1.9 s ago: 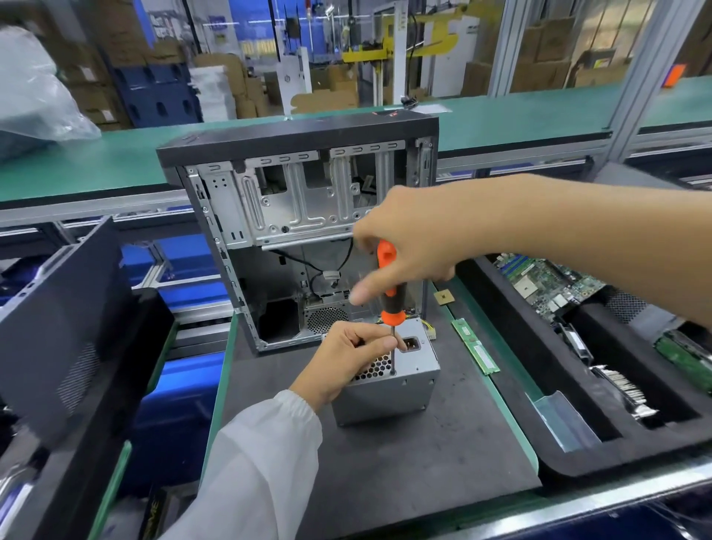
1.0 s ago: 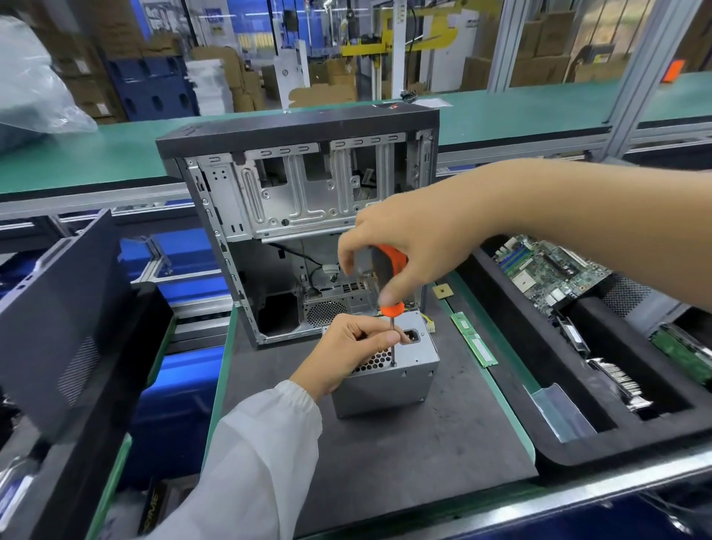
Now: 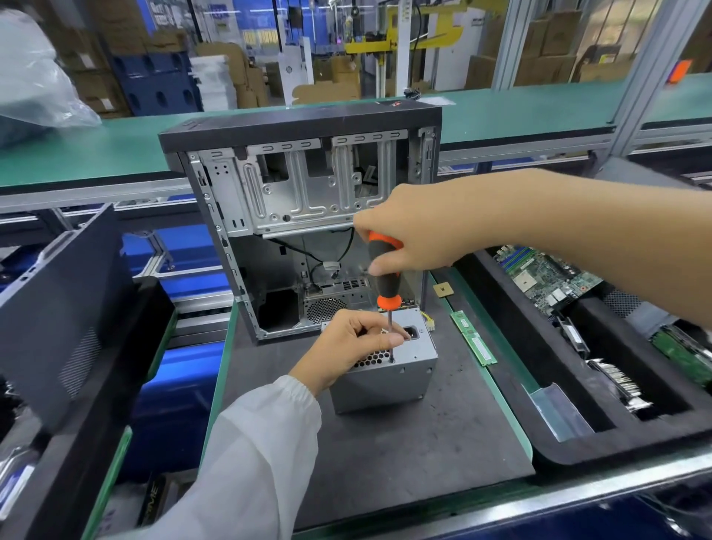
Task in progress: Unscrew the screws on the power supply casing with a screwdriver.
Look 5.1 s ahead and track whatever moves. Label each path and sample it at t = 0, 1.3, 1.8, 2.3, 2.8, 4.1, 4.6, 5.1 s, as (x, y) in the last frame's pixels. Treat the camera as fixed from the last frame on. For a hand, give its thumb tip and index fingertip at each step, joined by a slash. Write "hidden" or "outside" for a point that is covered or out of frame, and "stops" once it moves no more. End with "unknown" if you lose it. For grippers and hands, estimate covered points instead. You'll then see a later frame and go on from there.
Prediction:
orange and black screwdriver: (387, 285) (465, 292) (470, 335) (476, 349) (457, 280) (443, 254) stops
left hand: (402, 334)/(406, 335) (377, 341)/(376, 345) (311, 303)/(302, 313) (312, 345)/(317, 350) (412, 324)/(391, 305) (379, 315)/(393, 308) (388, 320)/(394, 307) (395, 324)/(394, 307)
right hand: (367, 269)/(381, 248) (428, 255)/(463, 252) (411, 304)/(436, 310) (412, 326)/(427, 334) (425, 263)/(424, 247) (426, 223)/(432, 209) stops

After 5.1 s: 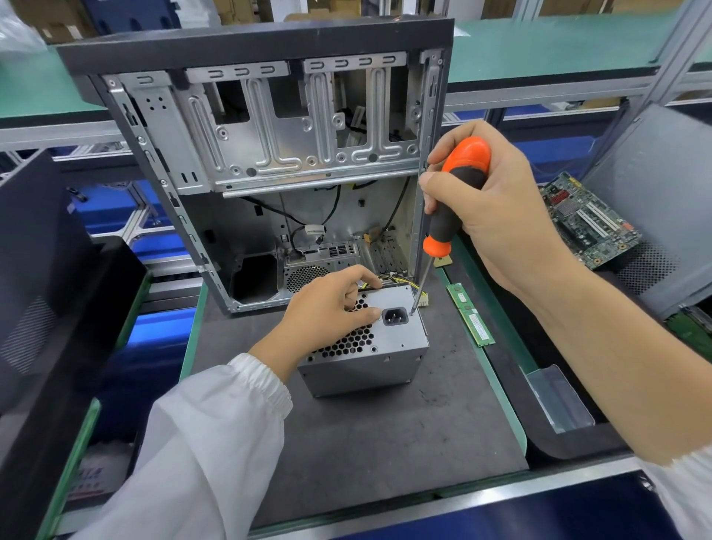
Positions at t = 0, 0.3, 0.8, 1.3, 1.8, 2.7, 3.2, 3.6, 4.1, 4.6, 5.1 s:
orange and black screwdriver: (444, 226) (443, 225) (430, 231) (439, 229) (427, 224) (442, 226) (428, 233) (436, 235) (436, 234) (431, 228) (428, 235)
left hand: (381, 306)/(380, 285) (380, 306)/(379, 285) (418, 298)/(422, 292) (421, 287)/(431, 285) (415, 286)/(421, 283) (420, 289)/(432, 288) (424, 290)/(431, 288) (425, 288)/(437, 279) (421, 290)/(429, 286) (427, 290)/(406, 298) (429, 287)/(433, 293)
right hand: (424, 183)/(436, 164) (422, 183)/(434, 163) (399, 184)/(412, 176) (411, 168)/(428, 170) (397, 178)/(432, 159) (423, 165)/(455, 161) (420, 186)/(411, 164) (415, 166)/(426, 156) (396, 185)/(457, 186) (403, 213)/(427, 199) (400, 236)/(402, 213)

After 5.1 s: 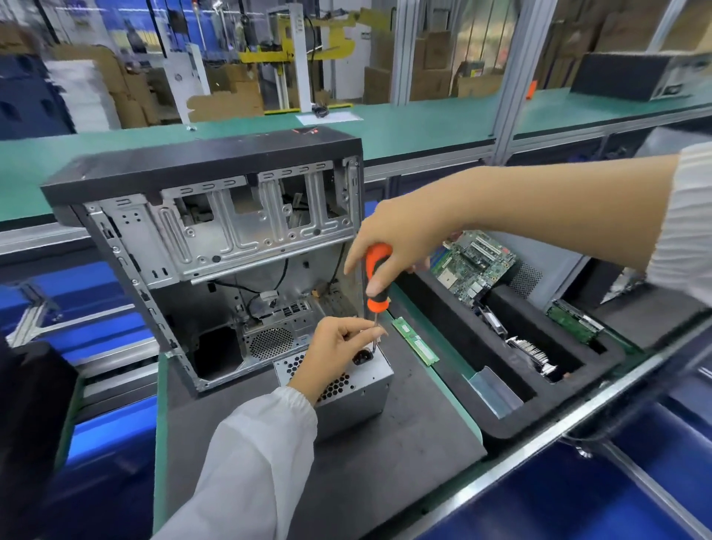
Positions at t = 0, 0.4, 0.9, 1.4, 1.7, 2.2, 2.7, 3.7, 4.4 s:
right hand: (361, 294)/(355, 276) (393, 279)/(366, 284) (371, 276)/(371, 272) (368, 276)/(370, 269) (343, 275)/(402, 267) (352, 275)/(399, 261) (348, 284)/(400, 265) (351, 281)/(408, 267) (399, 275)/(384, 273)

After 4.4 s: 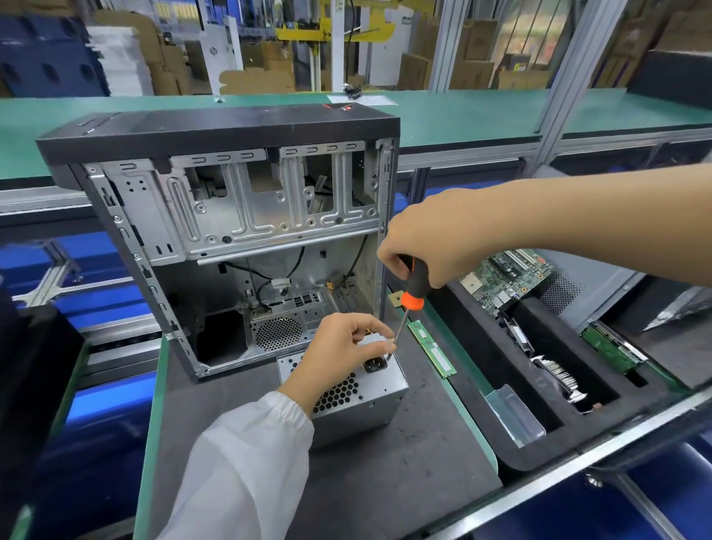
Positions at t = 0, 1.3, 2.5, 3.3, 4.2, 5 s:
orange and black screwdriver: (417, 286) (400, 284) (320, 339) (362, 278) (395, 291) (402, 297)
left hand: (395, 340)/(393, 338) (254, 329)/(260, 341) (237, 432)/(251, 395) (261, 317)/(273, 302) (326, 372)/(354, 333) (328, 372)/(359, 341)
right hand: (429, 280)/(411, 275) (406, 291)/(396, 275) (327, 345)/(318, 341) (370, 281)/(382, 263) (379, 268)/(402, 257) (388, 276)/(408, 260)

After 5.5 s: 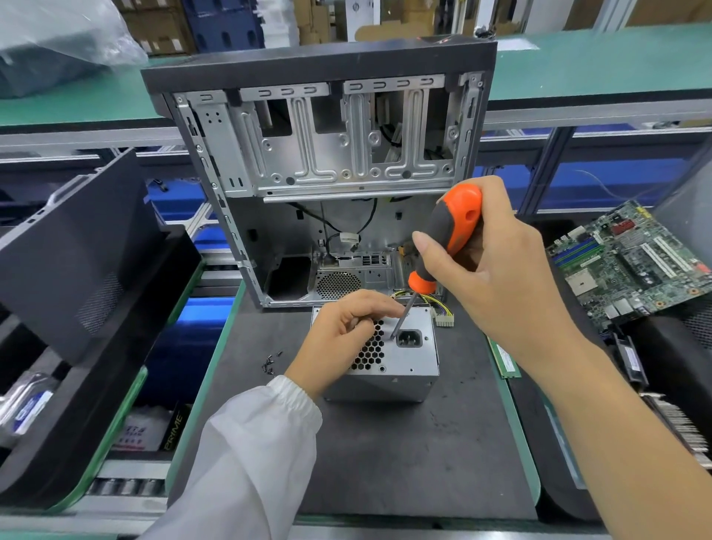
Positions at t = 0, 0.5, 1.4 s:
orange and black screwdriver: (432, 262) (413, 260) (395, 261)
left hand: (361, 326)/(402, 311) (386, 317)/(408, 307) (391, 311)/(408, 301)
right hand: (413, 232)/(448, 220) (389, 243)/(424, 220) (390, 248)/(361, 248)

